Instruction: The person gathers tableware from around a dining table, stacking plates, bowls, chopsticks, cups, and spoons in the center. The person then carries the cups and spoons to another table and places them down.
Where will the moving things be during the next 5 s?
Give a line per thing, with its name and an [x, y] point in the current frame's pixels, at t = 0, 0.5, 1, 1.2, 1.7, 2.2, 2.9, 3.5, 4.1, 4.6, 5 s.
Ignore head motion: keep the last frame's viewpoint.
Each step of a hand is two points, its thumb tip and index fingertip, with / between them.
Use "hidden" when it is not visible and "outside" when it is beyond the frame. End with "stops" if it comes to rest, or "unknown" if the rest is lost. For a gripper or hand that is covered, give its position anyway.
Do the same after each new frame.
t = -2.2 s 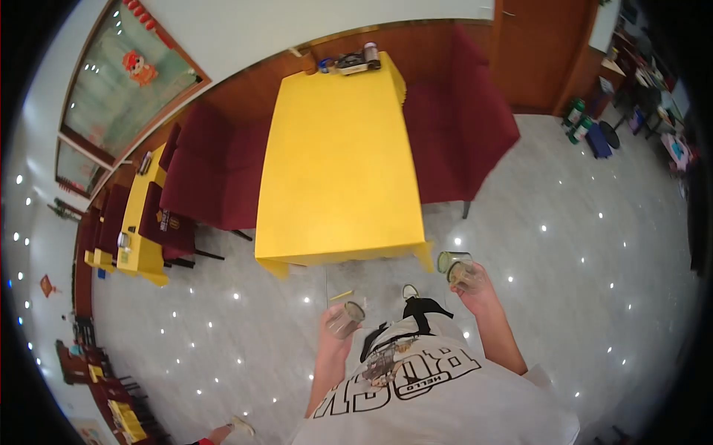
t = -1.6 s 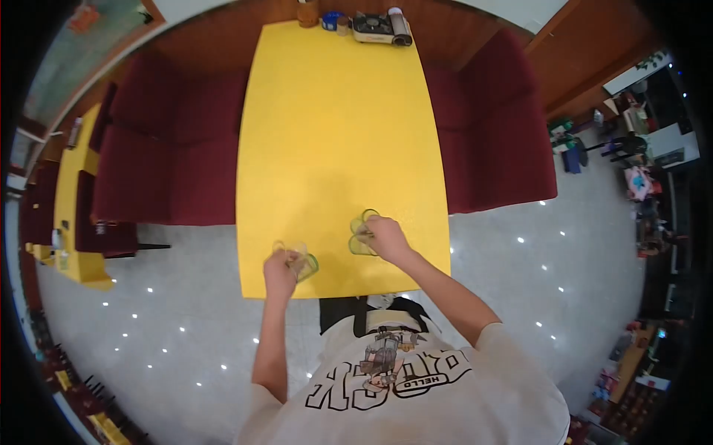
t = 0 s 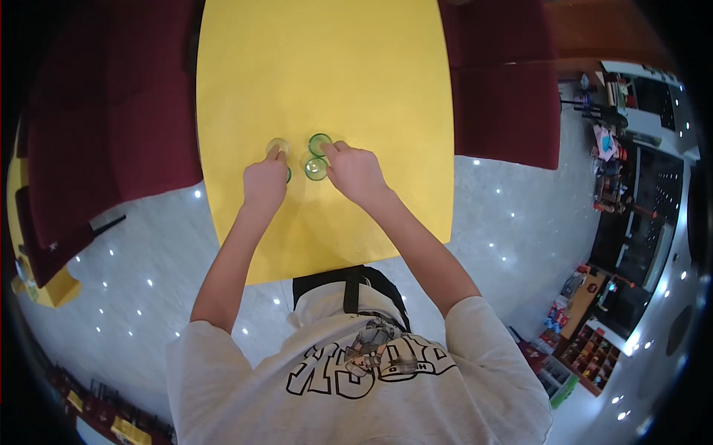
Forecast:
left hand: [277, 172]/[277, 161] [391, 240]/[385, 249] [471, 361]/[474, 360] [466, 379]/[469, 378] [495, 375]/[498, 375] [485, 402]/[485, 402] [489, 404]/[488, 404] [494, 402]/[494, 402] [499, 397]/[499, 397] stops
right hand: [333, 167]/[331, 155] [479, 293]/[483, 290] [417, 406]/[414, 407] [430, 389]/[427, 390] [468, 398]/[466, 399] [470, 404]/[469, 404] [475, 408]/[474, 408] [480, 405]/[480, 405] [489, 402]/[488, 401] [495, 401]/[494, 401] [494, 397]/[494, 397]

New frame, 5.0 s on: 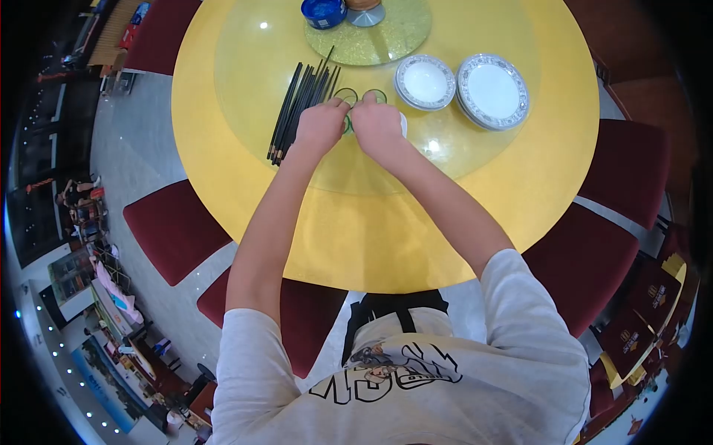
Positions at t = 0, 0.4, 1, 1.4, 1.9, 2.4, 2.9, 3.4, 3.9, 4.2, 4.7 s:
pair of green glasses: [343, 108] [338, 112] [336, 151] [335, 185] [341, 372] outside outside outside outside outside outside
pair of green glasses: [370, 109] [362, 114] [360, 152] [367, 179] [386, 345] outside outside outside outside outside outside
left hand: [338, 122]/[344, 110] [339, 120]/[342, 113] [336, 156]/[339, 151] [335, 191]/[339, 187] [347, 377]/[343, 374] outside outside outside outside outside outside
right hand: [368, 125]/[366, 117] [361, 125]/[359, 120] [361, 157]/[361, 156] [370, 183]/[369, 182] [381, 357]/[379, 349] outside outside outside outside outside outside

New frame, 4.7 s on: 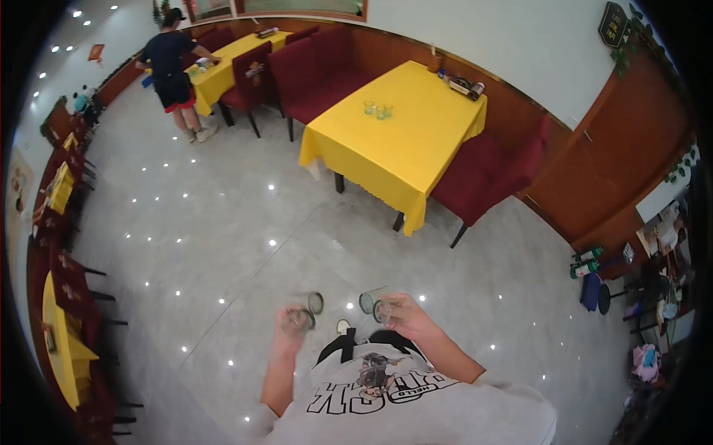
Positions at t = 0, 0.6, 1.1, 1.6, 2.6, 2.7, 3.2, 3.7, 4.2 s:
pair of green glasses: [304, 310] [357, 171] [350, 125] [358, 122] [360, 113] [360, 113] [360, 113] hidden hidden
pair of green glasses: [378, 306] [394, 179] [375, 140] [373, 130] [373, 124] [373, 124] [373, 124] hidden hidden
left hand: [307, 315]/[302, 311] [359, 173]/[357, 170] [349, 125]/[350, 124] [356, 122]/[357, 121] [355, 109]/[356, 107] [359, 104]/[360, 102] [406, 200]/[408, 199] [392, 364]/[398, 358] outside
right hand: [382, 307]/[377, 301] [393, 173]/[392, 173] [371, 140]/[373, 140] [372, 131]/[373, 129] [374, 114]/[375, 112] [374, 117]/[375, 115] [392, 242]/[394, 245] [348, 400]/[339, 402] outside

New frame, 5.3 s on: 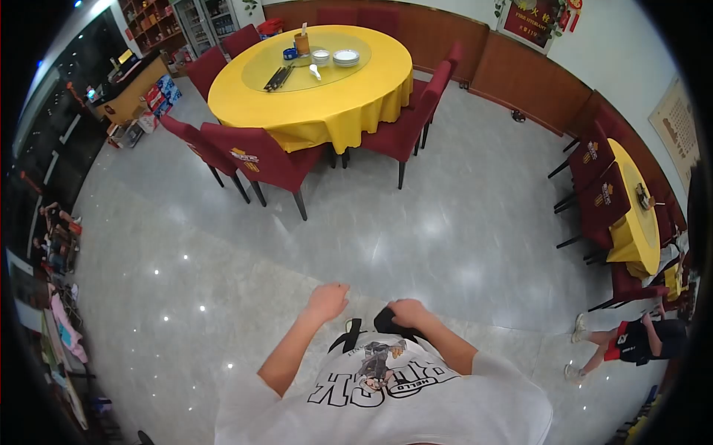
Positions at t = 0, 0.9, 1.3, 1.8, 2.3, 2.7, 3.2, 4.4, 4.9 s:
stack of white soup spoons: [314, 71] [314, 71] [314, 71] [315, 72] [318, 72] [319, 74] [333, 70] [336, 181] [353, 358]
left hand: [347, 299]/[346, 286] [325, 128]/[327, 130] [313, 90]/[312, 91] [315, 78]/[312, 82] [320, 79]/[318, 83] [322, 78]/[322, 83] [335, 74]/[337, 77] [312, 205]/[315, 203] [350, 383]/[350, 375]
right hand: [395, 322]/[391, 310] [337, 126]/[336, 127] [330, 91]/[331, 92] [320, 79]/[321, 82] [321, 78]/[319, 82] [322, 81]/[321, 85] [332, 77]/[331, 83] [329, 206]/[338, 204] [361, 365]/[371, 349]

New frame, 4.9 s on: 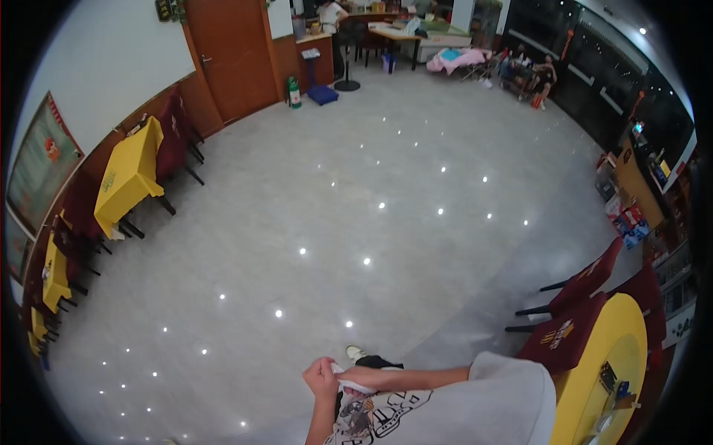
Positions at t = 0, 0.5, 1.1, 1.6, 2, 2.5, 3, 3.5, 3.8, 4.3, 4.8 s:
stack of white soup spoons: [349, 380] [219, 324] [141, 243] [110, 211] [105, 191] [105, 176] [119, 172] stops
left hand: [326, 355]/[332, 358] [201, 314]/[211, 317] [137, 236]/[141, 239] [104, 212]/[108, 213] [102, 188]/[105, 190] [104, 172]/[106, 174] [116, 172]/[118, 174] [117, 170]/[121, 170] stops
right hand: [335, 374]/[342, 389] [211, 323]/[220, 332] [139, 243]/[142, 247] [109, 215]/[111, 215] [104, 193]/[105, 196] [104, 175]/[104, 179] [119, 171]/[120, 176] [121, 169]/[125, 170] [120, 169]/[125, 168] [123, 171]/[126, 172] [119, 166]/[119, 170]

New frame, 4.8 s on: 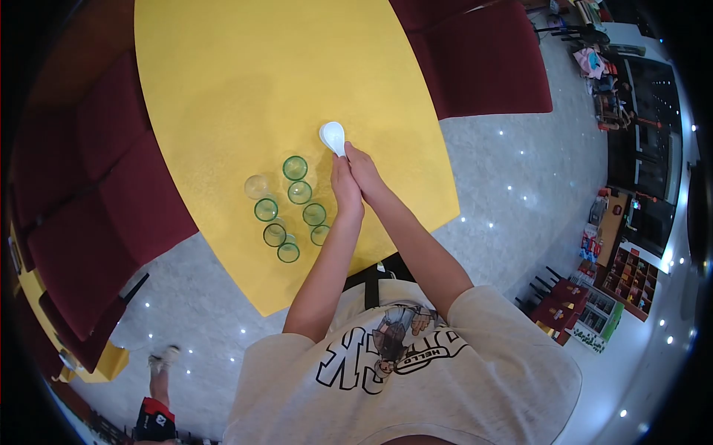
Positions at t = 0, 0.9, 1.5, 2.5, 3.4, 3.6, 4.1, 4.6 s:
left hand: [338, 157]/[350, 151] [341, 167]/[336, 162] [488, 245]/[490, 245] [544, 320]/[542, 322] [539, 343]/[539, 342] [541, 339]/[541, 338] [539, 356]/[539, 356] [552, 337]/[553, 337]
right hand: [347, 144]/[335, 154] [357, 148]/[349, 160] [501, 244]/[497, 243] [530, 353]/[529, 353] [544, 361]/[543, 360] [544, 352]/[543, 352] [537, 356]/[535, 356] [555, 347]/[556, 345]

